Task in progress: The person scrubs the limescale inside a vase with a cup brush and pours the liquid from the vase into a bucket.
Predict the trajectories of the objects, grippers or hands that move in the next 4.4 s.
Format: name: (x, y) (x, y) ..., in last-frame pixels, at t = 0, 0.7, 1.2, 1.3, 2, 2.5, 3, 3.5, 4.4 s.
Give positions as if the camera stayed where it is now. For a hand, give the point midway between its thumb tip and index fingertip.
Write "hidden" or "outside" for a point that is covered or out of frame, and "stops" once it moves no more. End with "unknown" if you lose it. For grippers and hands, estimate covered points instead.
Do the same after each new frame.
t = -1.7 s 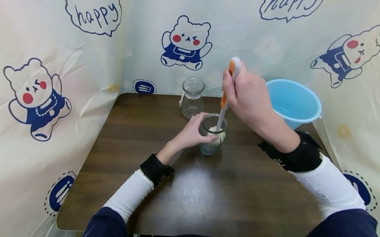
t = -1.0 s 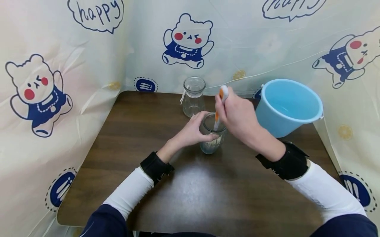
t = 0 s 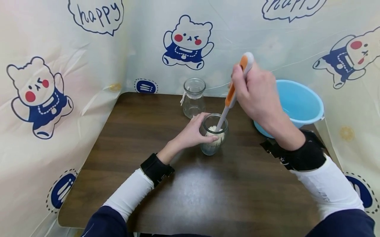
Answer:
orange and white cup brush with sponge head: (228, 105) (227, 105) (218, 114) (222, 108) (224, 102) (216, 113) (221, 113) (221, 112) (226, 110)
right hand: (230, 75) (227, 74) (216, 88) (221, 78) (225, 74) (211, 90) (215, 89) (212, 91) (222, 84)

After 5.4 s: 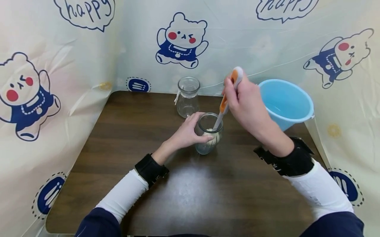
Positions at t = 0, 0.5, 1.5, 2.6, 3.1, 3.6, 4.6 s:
orange and white cup brush with sponge head: (222, 112) (226, 108) (216, 117) (216, 112) (221, 112) (225, 108) (227, 112)
right hand: (220, 82) (226, 77) (212, 91) (214, 87) (217, 87) (219, 81) (224, 82)

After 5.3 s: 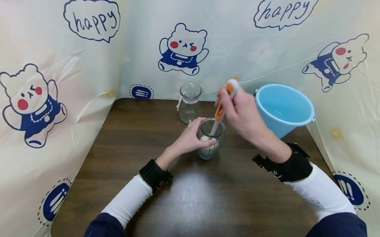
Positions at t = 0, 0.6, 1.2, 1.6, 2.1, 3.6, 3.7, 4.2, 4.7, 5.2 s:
orange and white cup brush with sponge head: (218, 120) (214, 124) (214, 119) (221, 113) (230, 109) (223, 120) (221, 123) (223, 117) (214, 128) (214, 132)
right hand: (213, 95) (207, 101) (209, 94) (217, 89) (224, 84) (220, 93) (216, 98) (221, 90) (206, 113) (205, 116)

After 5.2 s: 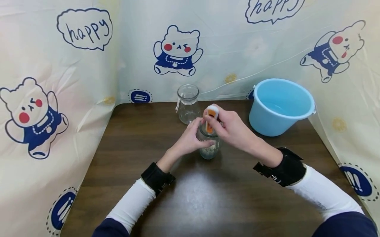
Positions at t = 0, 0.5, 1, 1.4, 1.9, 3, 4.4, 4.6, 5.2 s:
orange and white cup brush with sponge head: (210, 132) (212, 131) (214, 129) (215, 130) (217, 128) (221, 121) (225, 109) (226, 110) (225, 113)
right hand: (200, 117) (204, 117) (204, 124) (206, 128) (211, 122) (218, 103) (225, 78) (227, 80) (227, 87)

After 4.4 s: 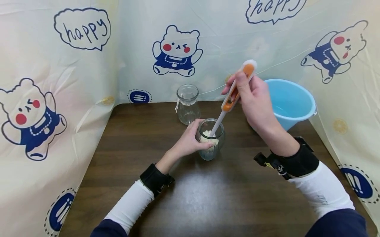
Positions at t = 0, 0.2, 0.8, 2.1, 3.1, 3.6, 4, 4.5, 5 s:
orange and white cup brush with sponge head: (225, 111) (226, 112) (224, 115) (220, 119) (220, 117) (222, 117) (214, 126) stops
right hand: (224, 79) (227, 81) (227, 89) (205, 105) (209, 93) (215, 92) (207, 105) (203, 107) (205, 109)

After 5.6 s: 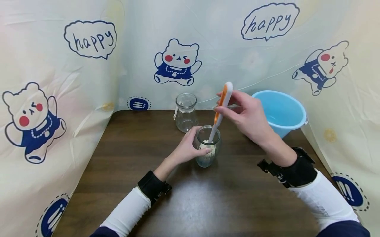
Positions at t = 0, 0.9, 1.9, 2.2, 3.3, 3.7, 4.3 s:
orange and white cup brush with sponge head: (216, 124) (283, 94) (262, 164) (265, 171) (266, 175) stops
left hand: (202, 139) (202, 139) (201, 139) (201, 139) (201, 139) (197, 137) (171, 135)
right hand: (212, 103) (290, 51) (238, 140) (239, 149) (242, 153) (235, 140) (210, 139)

